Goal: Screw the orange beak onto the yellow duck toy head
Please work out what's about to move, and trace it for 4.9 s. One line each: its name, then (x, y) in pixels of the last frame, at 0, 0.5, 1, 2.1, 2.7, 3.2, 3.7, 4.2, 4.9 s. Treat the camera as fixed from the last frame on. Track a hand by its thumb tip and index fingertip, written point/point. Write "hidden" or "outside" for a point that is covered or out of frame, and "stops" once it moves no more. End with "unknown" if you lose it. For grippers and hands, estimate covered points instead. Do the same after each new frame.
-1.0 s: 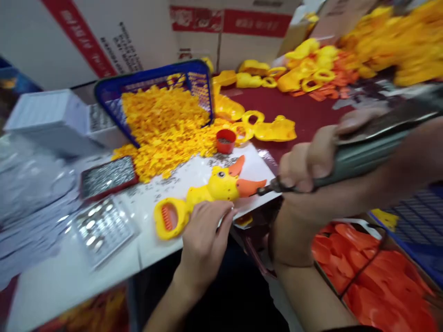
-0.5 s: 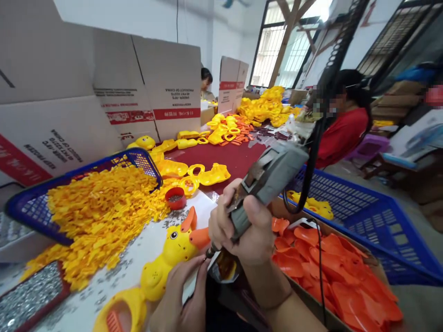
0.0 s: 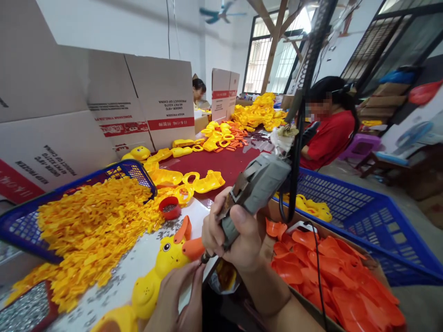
yellow duck toy with orange beak: (159, 275) (156, 273) (155, 270) (151, 280) (147, 287) (154, 286) (160, 277) stops
gray electric screwdriver: (251, 196) (240, 190) (228, 192) (203, 193) (172, 205) (149, 236) (207, 206) (184, 221) (188, 222)
left hand: (194, 262)/(197, 263) (197, 257)/(189, 237) (187, 262)/(189, 257) (200, 250)/(177, 230) (204, 254)/(178, 232) (205, 249)/(173, 230) (128, 286)/(138, 276) (107, 290)/(114, 294) (72, 316)/(81, 312)
right hand: (233, 207)/(216, 214) (219, 197)/(211, 216) (204, 201)/(200, 220) (175, 197)/(188, 208) (144, 217)/(170, 227) (138, 237)/(146, 230) (229, 183)/(187, 203) (187, 196)/(181, 203) (188, 185)/(179, 206)

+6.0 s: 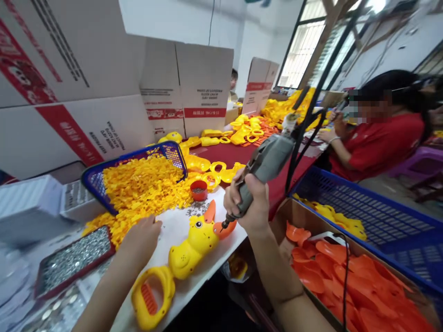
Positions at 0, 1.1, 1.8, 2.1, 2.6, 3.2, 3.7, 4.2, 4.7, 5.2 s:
yellow duck toy with orange beak: (190, 251) (190, 251) (190, 251) (190, 251) (190, 251) (181, 251) (186, 251) (185, 252) (185, 255) (188, 254)
gray electric screwdriver: (262, 172) (257, 174) (252, 173) (270, 180) (295, 176) (286, 181) (258, 144) (251, 143) (237, 145) (254, 146)
small metal screw: hidden hidden hidden (215, 254) (217, 262) (202, 254) hidden hidden hidden hidden
left hand: (150, 229)/(156, 234) (141, 241)/(147, 254) unknown
right hand: (247, 173)/(236, 181) (253, 176)/(238, 185) (254, 172)/(237, 181) (276, 179)/(254, 190) (285, 186)/(258, 202) (261, 187)/(246, 197) (214, 167)/(209, 181) (206, 171)/(205, 183) (187, 194)/(194, 193) (232, 164)/(231, 172)

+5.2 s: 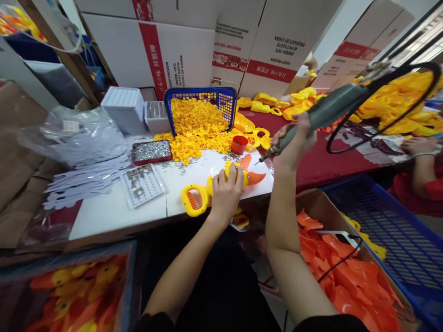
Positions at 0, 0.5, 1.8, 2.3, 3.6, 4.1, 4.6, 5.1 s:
yellow duck toy with orange beak: (218, 184) (218, 221) (94, 258) (66, 303) (110, 240) (206, 195) (205, 196) (213, 202)
gray electric screwdriver: (322, 114) hidden (309, 121) stops
white plastic strip with round end: hidden hidden hidden hidden (204, 183) (243, 187) (237, 193) (245, 188)
left hand: (240, 186)/(241, 168) (197, 197)/(222, 197) (161, 230)/(163, 217) (73, 308)/(53, 261) (124, 247)/(106, 224) (212, 198)/(202, 180) (210, 195)/(205, 179) (213, 194)/(205, 182)

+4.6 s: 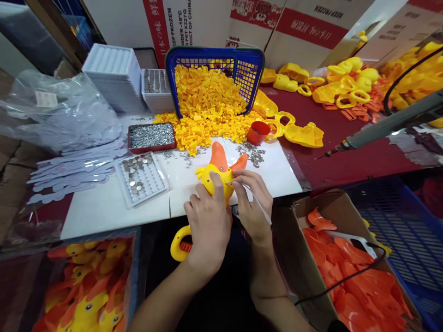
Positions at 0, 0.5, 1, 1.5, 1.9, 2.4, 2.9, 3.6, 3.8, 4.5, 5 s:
yellow duck toy with orange beak: (213, 192) (221, 201) (226, 205) (227, 208) (225, 210) (226, 210) (225, 209) (226, 210) (225, 210) (221, 207) (220, 198)
white plastic strip with round end: (259, 204) (268, 197) (267, 206) (253, 217) (257, 226) (262, 222) (252, 182) (213, 204) (210, 207) (206, 206) (210, 221)
left hand: (221, 196)/(216, 177) (226, 200)/(215, 181) (210, 178)/(203, 199) (206, 182)/(204, 201) (207, 182)/(203, 203) (206, 180)/(203, 202) (206, 179)/(203, 201) (208, 182)/(205, 200) (209, 183)/(205, 201) (204, 183)/(197, 199) (191, 199)/(195, 211)
right hand: (237, 183)/(232, 183) (243, 186)/(239, 185) (247, 185)/(241, 187) (242, 194)/(234, 187) (245, 199)/(229, 189) (245, 197)/(231, 194) (238, 191)/(234, 195) (230, 191)/(240, 180) (231, 194)/(240, 164) (231, 194)/(233, 159) (266, 209)/(252, 220)

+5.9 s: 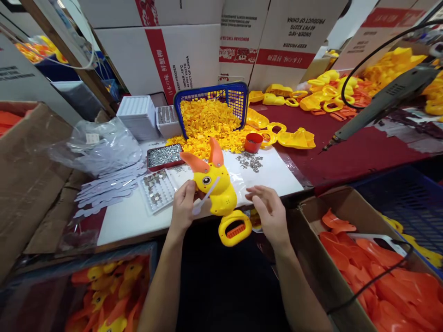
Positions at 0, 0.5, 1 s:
yellow duck toy with orange beak: (220, 194) (231, 214) (234, 217)
white plastic strip with round end: (206, 196) (222, 215) (228, 222)
left hand: (196, 179)/(200, 195) (218, 192)/(212, 210) (222, 195)/(210, 211)
right hand: (251, 195)/(252, 189) (238, 199)/(240, 174) (243, 208)/(241, 170)

